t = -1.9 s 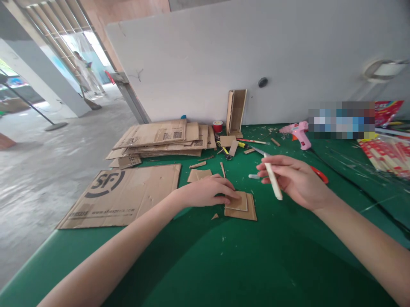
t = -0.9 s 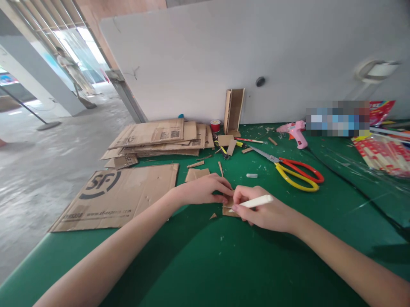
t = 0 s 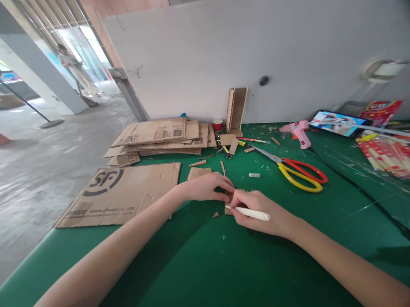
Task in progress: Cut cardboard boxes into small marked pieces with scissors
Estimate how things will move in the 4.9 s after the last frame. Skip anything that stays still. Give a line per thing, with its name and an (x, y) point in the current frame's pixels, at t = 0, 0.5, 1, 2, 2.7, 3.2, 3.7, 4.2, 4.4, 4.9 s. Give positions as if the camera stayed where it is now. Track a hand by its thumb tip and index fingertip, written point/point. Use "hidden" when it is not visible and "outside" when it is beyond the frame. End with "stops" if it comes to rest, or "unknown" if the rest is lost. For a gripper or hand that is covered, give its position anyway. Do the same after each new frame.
white marker pen: (250, 213) (253, 215) (265, 214) (281, 201) (278, 200) (275, 199) (274, 196) (268, 186) (272, 187) (276, 197)
small cardboard square template: (231, 199) (233, 199) (235, 200) (237, 200) stops
left hand: (231, 201)/(239, 201) (230, 200)/(232, 204) (230, 199)/(236, 201) (224, 200)/(231, 202) (224, 202)/(231, 205) (223, 202)/(230, 205) (223, 201)/(234, 201) (224, 201)/(232, 204) stops
right hand: (235, 212)/(235, 212) (239, 214)/(239, 215) (252, 214)/(252, 215) (259, 207)/(260, 207) (251, 200)/(260, 204) (250, 200)/(258, 204) (249, 190)/(256, 199) (246, 183)/(253, 188) (248, 183)/(255, 190) (250, 194)/(259, 200)

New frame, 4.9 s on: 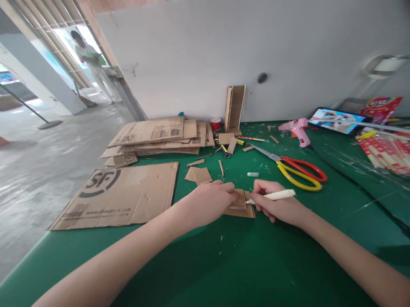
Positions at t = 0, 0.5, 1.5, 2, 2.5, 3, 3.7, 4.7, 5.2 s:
white marker pen: (274, 196) (272, 183) (265, 180) (264, 181) (266, 176) (258, 186) (260, 183) (268, 181) (260, 190)
small cardboard square template: (238, 200) (236, 197) (222, 172) (222, 172) (222, 172) (222, 172) (222, 171) (244, 181) (242, 185)
cardboard piece with black print on one side: (226, 138) (226, 138) (226, 138) (226, 137) (244, 168) (239, 187) (250, 183) (253, 190) (248, 194)
left hand: (222, 201)/(229, 203) (230, 200)/(234, 195) (215, 151)/(218, 148) (218, 143)/(222, 143) (230, 171)/(236, 167) (221, 185)/(229, 186) (222, 178)/(220, 164) (240, 177)/(243, 174) (243, 196)/(243, 183)
right hand: (248, 194)/(257, 200) (259, 179)/(256, 172) (257, 180)/(253, 170) (256, 181)/(251, 171) (249, 187)/(255, 160) (246, 203)/(243, 174) (261, 195)/(245, 172) (257, 183)/(255, 170) (253, 201)/(248, 177)

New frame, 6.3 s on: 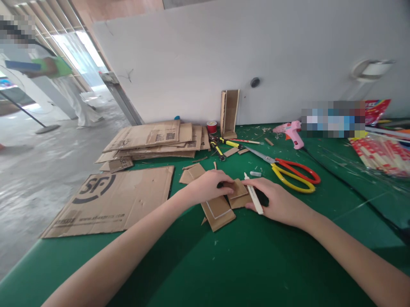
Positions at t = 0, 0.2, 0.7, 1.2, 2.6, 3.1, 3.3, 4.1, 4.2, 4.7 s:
white marker pen: (254, 196) (254, 196) (260, 197) (262, 206) (269, 200) (276, 196) (277, 188) (265, 185) stops
right hand: (247, 205)/(241, 184) (247, 205)/(241, 183) (250, 201)/(247, 184) (241, 202)/(243, 206) (249, 195)/(254, 201) (255, 191)/(260, 196) (255, 182)/(261, 188) (246, 179)/(249, 183) stops

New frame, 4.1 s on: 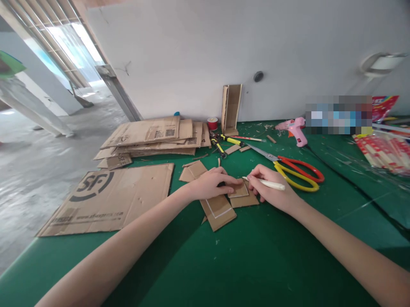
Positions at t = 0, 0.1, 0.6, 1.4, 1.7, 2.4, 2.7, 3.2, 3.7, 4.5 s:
small cardboard square template: (238, 188) (237, 190) (237, 187) (238, 187) (238, 187) (238, 188) (238, 187) (238, 188) (238, 188) (221, 153)
cardboard piece with black print on one side: (244, 197) (244, 197) (244, 197) (244, 197) (244, 197) (244, 197) (244, 197) (244, 197) (244, 197) (247, 181)
left hand: (234, 190)/(243, 184) (234, 190)/(243, 183) (234, 188)/(234, 181) (235, 189)/(234, 183) (235, 189)/(234, 182) (235, 189)/(233, 184) (235, 188)/(234, 182) (235, 189)/(234, 182) (234, 188)/(234, 184) (219, 155)/(213, 155)
right hand: (247, 177)/(250, 182) (248, 178)/(251, 182) (248, 177)/(251, 181) (250, 178)/(253, 182) (249, 178)/(252, 183) (249, 178)/(251, 183) (249, 178)/(251, 183) (248, 178)/(250, 183) (247, 179)/(250, 183) (257, 184)/(245, 172)

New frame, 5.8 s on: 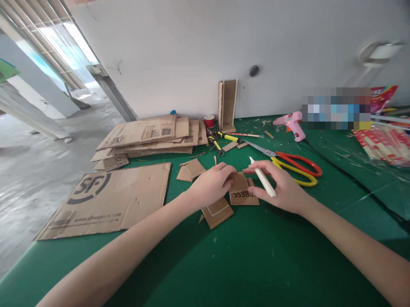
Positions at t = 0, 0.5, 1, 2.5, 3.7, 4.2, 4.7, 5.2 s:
white marker pen: (263, 179) (265, 175) (264, 189) (253, 187) (252, 185) (249, 180) (249, 179) (289, 178)
small cardboard square template: (238, 182) (244, 186) (245, 190) (241, 190) stops
cardboard piece with black print on one side: (244, 194) (247, 194) (253, 199) (244, 197) (243, 197) (243, 196) (244, 196) (248, 195)
left hand: (232, 179)/(235, 177) (246, 195)/(240, 188) (248, 202)/(240, 189) (234, 191)/(242, 188) (232, 190)/(242, 186) (232, 190)/(240, 186) stops
right hand: (249, 188)/(249, 169) (252, 174)/(250, 169) (252, 209)/(245, 181) (254, 208)/(240, 176) (253, 207)/(238, 178) (247, 202)/(236, 172) (244, 200)/(235, 170) (267, 170)/(260, 180)

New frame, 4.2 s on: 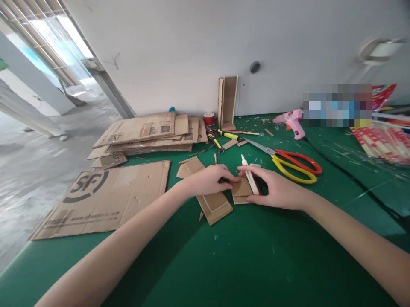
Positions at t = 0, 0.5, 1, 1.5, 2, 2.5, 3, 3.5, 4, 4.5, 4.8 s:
white marker pen: (250, 177) (250, 176) (291, 175) (265, 208) (263, 214) (272, 209) (293, 188) (275, 180) (277, 183) (292, 172) (286, 169)
small cardboard square template: (241, 187) (241, 187) (240, 187) (240, 186) (242, 185) (241, 187) (241, 187) (242, 187) (242, 187) (241, 187) (224, 174)
left hand: (233, 188)/(241, 184) (233, 187)/(240, 185) (235, 187)/(239, 186) (237, 189)/(239, 186) (237, 187)/(239, 187) (236, 189)/(239, 186) (235, 189)/(239, 187) (238, 189)/(239, 186) (238, 195)/(239, 187) (239, 194)/(240, 185) (223, 173)/(218, 169)
right hand: (248, 199)/(236, 170) (245, 197)/(236, 168) (269, 167)/(261, 178) (244, 198)/(247, 204) (243, 201)/(247, 209) (253, 198)/(260, 205) (264, 182)/(271, 192) (254, 172)/(259, 180) (255, 177)/(261, 185) (271, 162)/(275, 175) (267, 159)/(265, 163)

